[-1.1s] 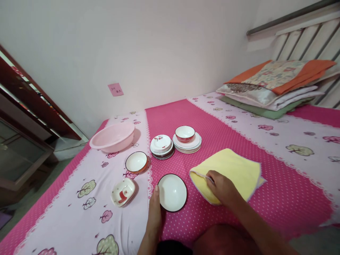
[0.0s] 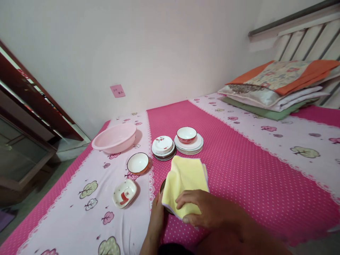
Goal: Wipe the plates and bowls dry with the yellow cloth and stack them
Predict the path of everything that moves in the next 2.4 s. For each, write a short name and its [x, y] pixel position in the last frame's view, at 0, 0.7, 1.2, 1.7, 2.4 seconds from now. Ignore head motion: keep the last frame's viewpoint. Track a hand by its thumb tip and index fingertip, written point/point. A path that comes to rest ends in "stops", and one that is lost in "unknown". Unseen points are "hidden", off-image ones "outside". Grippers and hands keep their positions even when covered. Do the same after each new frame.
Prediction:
yellow cloth: [185, 183] [186, 187] [173, 180] [176, 169] [186, 171]
orange bowl with white inside: [166, 195] [170, 200] [162, 170] [171, 155] [174, 160]
left hand: [167, 189]/[171, 182] [169, 193]/[168, 181] [161, 173]/[157, 158] [168, 156]/[158, 146] [181, 159]/[172, 147]
right hand: [184, 217]/[176, 213] [169, 181]/[166, 184] [165, 167]/[161, 159] [175, 152]/[171, 147] [179, 160]/[174, 147]

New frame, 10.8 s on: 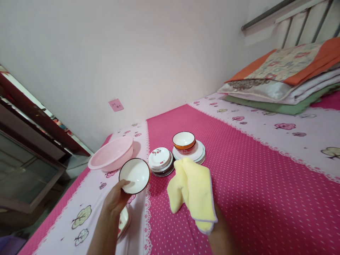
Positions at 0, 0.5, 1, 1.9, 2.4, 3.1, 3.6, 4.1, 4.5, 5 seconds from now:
yellow cloth: hidden hidden [175, 192] [183, 221] [170, 205] [178, 204] [172, 205] [169, 193] [180, 175] [185, 194]
orange bowl with white inside: [134, 176] [161, 181] [163, 198] [166, 199] [157, 185] [163, 191] [157, 183] [154, 185] [162, 183] [167, 189]
left hand: [131, 182]/[131, 173] [152, 178]/[152, 173] [159, 183]/[160, 177] [172, 192]/[165, 190] [152, 186]/[146, 180] [165, 191]/[153, 175] [155, 187]/[155, 177] unknown

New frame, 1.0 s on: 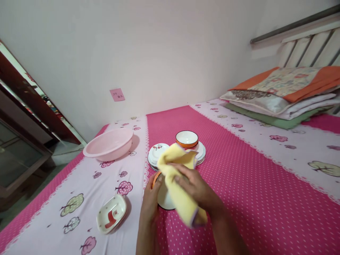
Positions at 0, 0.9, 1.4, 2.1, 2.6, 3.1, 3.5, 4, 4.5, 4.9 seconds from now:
yellow cloth: [181, 186] [185, 215] [174, 199] [180, 198] [175, 199] [173, 187] [184, 171] [187, 189] [189, 181] [178, 208]
orange bowl with white inside: [165, 191] [169, 193] [162, 178] [166, 184] [161, 176] [158, 178] [166, 177] [170, 183] [154, 187] [162, 192]
left hand: [163, 177]/[163, 171] [176, 186]/[168, 184] [159, 178]/[151, 172] [170, 184]/[158, 168] [159, 179]/[158, 171] unknown
right hand: [173, 180]/[167, 169] [177, 188]/[171, 187] [169, 179]/[166, 168] [173, 180]/[169, 168] [172, 173]/[172, 163] [176, 172]/[175, 167] [168, 177]/[164, 172] [167, 194]/[157, 192] [186, 166]/[181, 164] [175, 190]/[163, 172]

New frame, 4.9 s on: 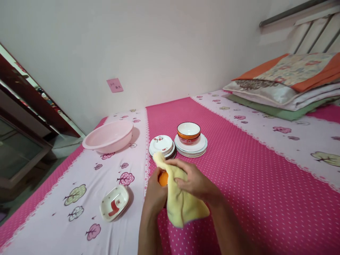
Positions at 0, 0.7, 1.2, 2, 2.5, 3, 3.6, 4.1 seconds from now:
yellow cloth: [180, 197] [182, 197] [181, 191] [183, 183] [177, 182] [179, 187] [198, 162] [175, 184]
orange bowl with white inside: [164, 182] [167, 186] [164, 182] [171, 172] [165, 170] [165, 173] [158, 173] [162, 169]
left hand: [175, 180]/[171, 168] [178, 181]/[167, 165] [172, 181]/[158, 159] [174, 180]/[170, 160] [167, 175]/[157, 162] [165, 165]/[164, 160] [148, 165]/[145, 165] [163, 163]/[158, 161]
right hand: [177, 180]/[164, 163] [171, 176]/[164, 174] [172, 176]/[164, 168] [178, 169]/[174, 159] [173, 171]/[169, 161] [178, 168]/[175, 161] [203, 155]/[205, 151] [165, 177]/[159, 173]

